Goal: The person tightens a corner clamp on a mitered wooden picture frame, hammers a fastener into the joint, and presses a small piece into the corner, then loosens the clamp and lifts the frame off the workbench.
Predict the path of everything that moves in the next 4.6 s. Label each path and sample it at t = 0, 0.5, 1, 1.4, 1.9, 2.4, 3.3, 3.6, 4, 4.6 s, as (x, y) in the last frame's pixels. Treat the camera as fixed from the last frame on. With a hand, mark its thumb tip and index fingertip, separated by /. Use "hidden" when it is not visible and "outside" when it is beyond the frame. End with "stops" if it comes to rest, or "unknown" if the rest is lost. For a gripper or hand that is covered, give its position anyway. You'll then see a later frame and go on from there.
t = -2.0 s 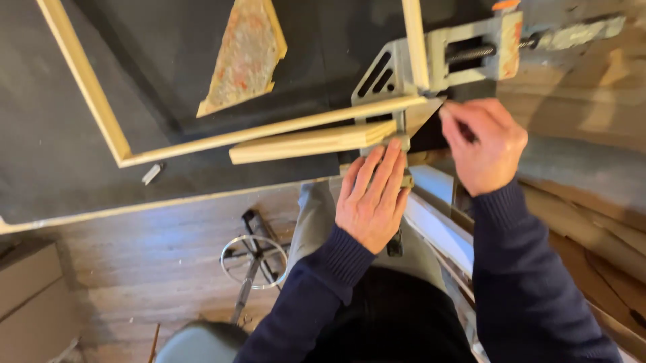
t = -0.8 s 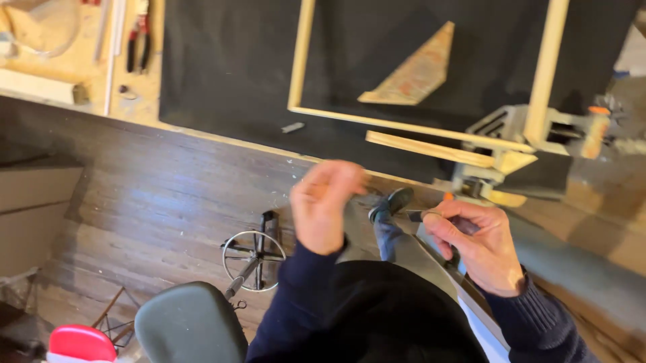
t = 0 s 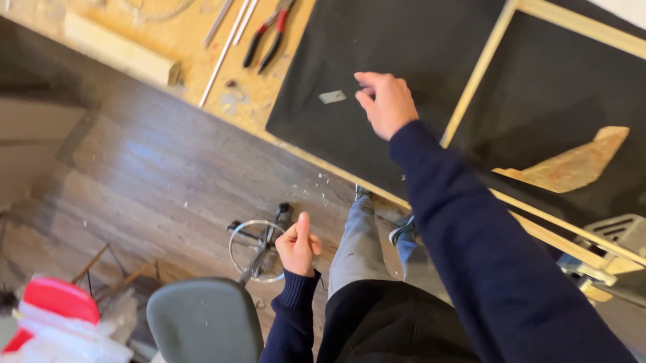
wooden picture frame: (545, 219) (545, 219) (536, 209) (512, 199) (483, 195) (522, 201) (467, 194) (469, 190) (481, 190) (463, 178)
paint-stained triangular block: (570, 166) (570, 166) (570, 166) (570, 166) (570, 166) (560, 148) outside outside (645, 202) (631, 206)
short mitered wood strip: (557, 242) (557, 242) (557, 242) (557, 242) (557, 242) (557, 242) (557, 242) (557, 242) (557, 242) (511, 214)
left hand: (310, 221)/(318, 237) (313, 153)/(326, 164) (364, 126)/(368, 106) (360, 130)/(362, 108) (356, 131)/(358, 112) (470, 137)/(476, 117) (561, 193)/(564, 171) (557, 194)/(556, 176) (558, 197)/(554, 181) (480, 213)/(508, 195)
right hand: (361, 100)/(359, 84) outside (639, 146)/outside (629, 156)/(638, 135) (625, 156)/(636, 133) (629, 154)/(634, 132) (601, 141)/(599, 126) (614, 147)/(619, 135) outside (598, 228)/(573, 194)

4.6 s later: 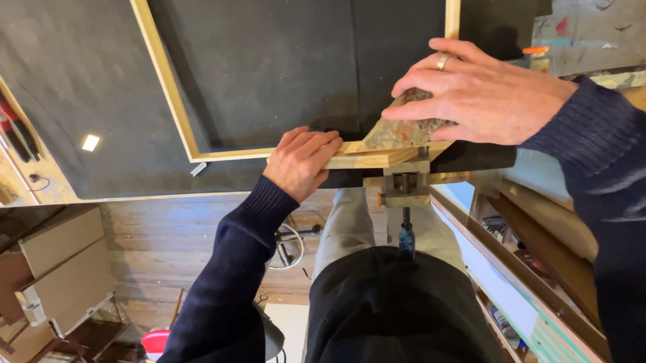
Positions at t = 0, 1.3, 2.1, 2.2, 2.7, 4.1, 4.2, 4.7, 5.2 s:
wooden picture frame: (257, 153) (286, 159) (288, 144) (264, 145) (230, 147) (307, 146) (305, 145) (305, 136) (306, 136)
paint-stained triangular block: (406, 125) (400, 125) (408, 107) (403, 111) (406, 104) (433, 92) (438, 94) (443, 91) (439, 86)
short mitered wood strip: (348, 159) (352, 166) (382, 153) (369, 153) (376, 148) (416, 149) (418, 150) (420, 147) (420, 145)
left hand: (324, 168)/(338, 139) (346, 179)/(353, 162) (362, 158)/(378, 134) (335, 143)/(349, 120) (315, 140)/(336, 130) (406, 170)/(430, 155) stops
right hand: (439, 143)/(386, 116) (427, 134)/(390, 107) (436, 161)/(406, 124) (437, 161)/(407, 124) (439, 157)/(408, 120) (413, 249)/(412, 232) (414, 245)/(399, 234) (417, 245)/(397, 243) (413, 239)/(391, 246)

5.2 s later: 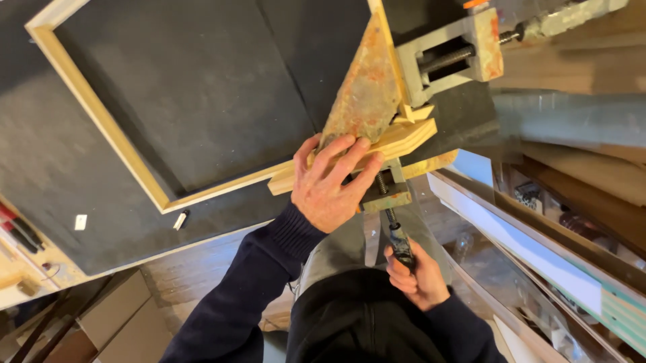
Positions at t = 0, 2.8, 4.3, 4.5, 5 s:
wooden picture frame: (257, 176) (222, 201) stops
paint-stained triangular block: (365, 91) (338, 113) (321, 113) (315, 109) (318, 116)
short mitered wood strip: (373, 150) (272, 197) stops
clamp screw handle: (402, 249) (361, 266) stops
clamp screw handle: (572, 15) (572, 15) (484, 59) (491, 57) (490, 62)
left hand: (363, 176)/(377, 157) (366, 183)/(366, 136) (350, 176)/(348, 135) (348, 183)/(345, 138) (348, 190)/(345, 147)
right hand: (410, 242)/(389, 255) (441, 33)/outside (506, 72)/(493, 48) (499, 49)/(507, 61) (487, 51)/(484, 61)

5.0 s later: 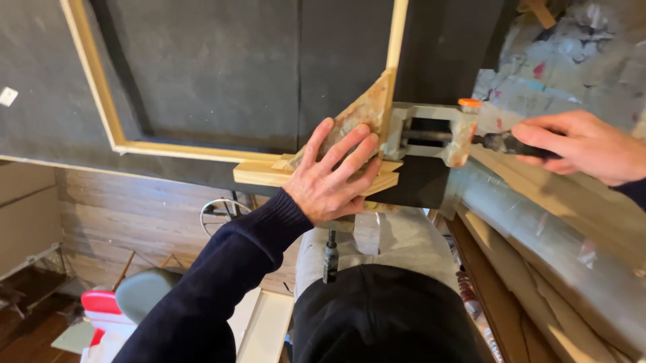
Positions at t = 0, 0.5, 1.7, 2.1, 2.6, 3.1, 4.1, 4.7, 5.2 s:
paint-stained triangular block: (358, 117) (357, 117) (385, 95) (386, 93) (370, 127) stops
short mitered wood strip: (283, 177) (283, 177) (283, 177) (283, 177) (333, 168) (317, 165) (309, 167) stops
clamp screw handle: (330, 263) (330, 263) (343, 245) (339, 260) (358, 260) (388, 261) stops
clamp screw handle: (520, 145) (494, 142) hidden hidden hidden hidden hidden hidden hidden
left hand: (356, 196)/(375, 162) (355, 194)/(375, 166) (362, 183)/(388, 156) (362, 184)/(389, 157) (292, 148)/(311, 121) (267, 146)/(281, 136) (274, 147)/(286, 139) stops
right hand: (522, 134)/(512, 137) (484, 150)/(507, 133) (333, 226)/(344, 230) (329, 239)/(347, 238) (321, 187)/(386, 183) (324, 186)/(376, 182) (326, 188)/(366, 182) (326, 188)/(369, 182) (335, 191)/(372, 182)

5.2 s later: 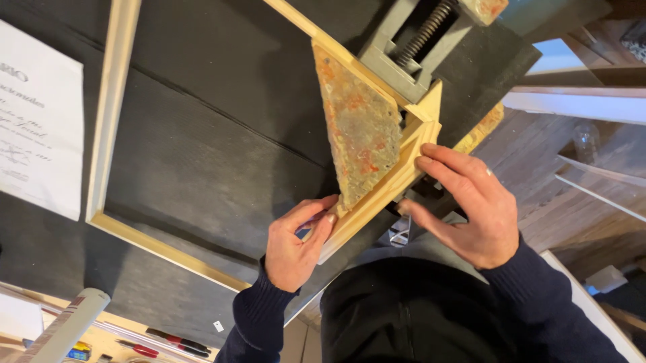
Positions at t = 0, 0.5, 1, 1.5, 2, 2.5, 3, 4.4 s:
clamp screw handle: (512, 242) (512, 242) (512, 242) (512, 242) (512, 242) hidden hidden (486, 239)
right hand: (412, 199)/(430, 156) (428, 128)/(434, 114) (459, 106)/(452, 105) (451, 150)/(461, 104) (480, 224)/(501, 190) (420, 195)/(458, 125) (421, 190)/(450, 125) (496, 223)/(476, 223)

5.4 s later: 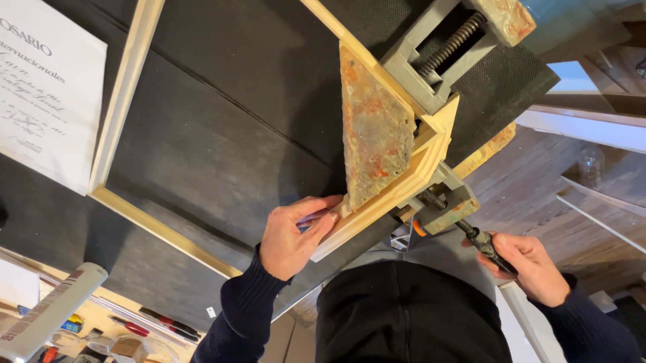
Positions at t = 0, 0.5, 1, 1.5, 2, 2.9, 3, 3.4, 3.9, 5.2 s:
short mitered wood strip: (382, 202) (372, 196) (373, 191) (378, 192) (346, 237) stops
clamp screw handle: (494, 253) (502, 243) (499, 235) (490, 238) (480, 293) (500, 260) (495, 259) (490, 259) (480, 263) (450, 302)
clamp screw handle: hidden hidden hidden hidden (559, 4) outside outside outside outside hidden
left hand: (333, 215)/(338, 201) (332, 215)/(334, 200) (334, 208)/(336, 194) (333, 207)/(337, 191) (494, 296)/(480, 259) (523, 236)/(535, 256) (517, 234)/(531, 251) (506, 230)/(520, 244) (496, 230)/(509, 240) (269, 274)/(256, 275)
right hand: (499, 241)/(471, 245) (482, 249)/(490, 222) (472, 240)/(492, 231) (471, 237)/(494, 221) (555, 23)/outside outside outside outside outside (387, 209)/(373, 192)

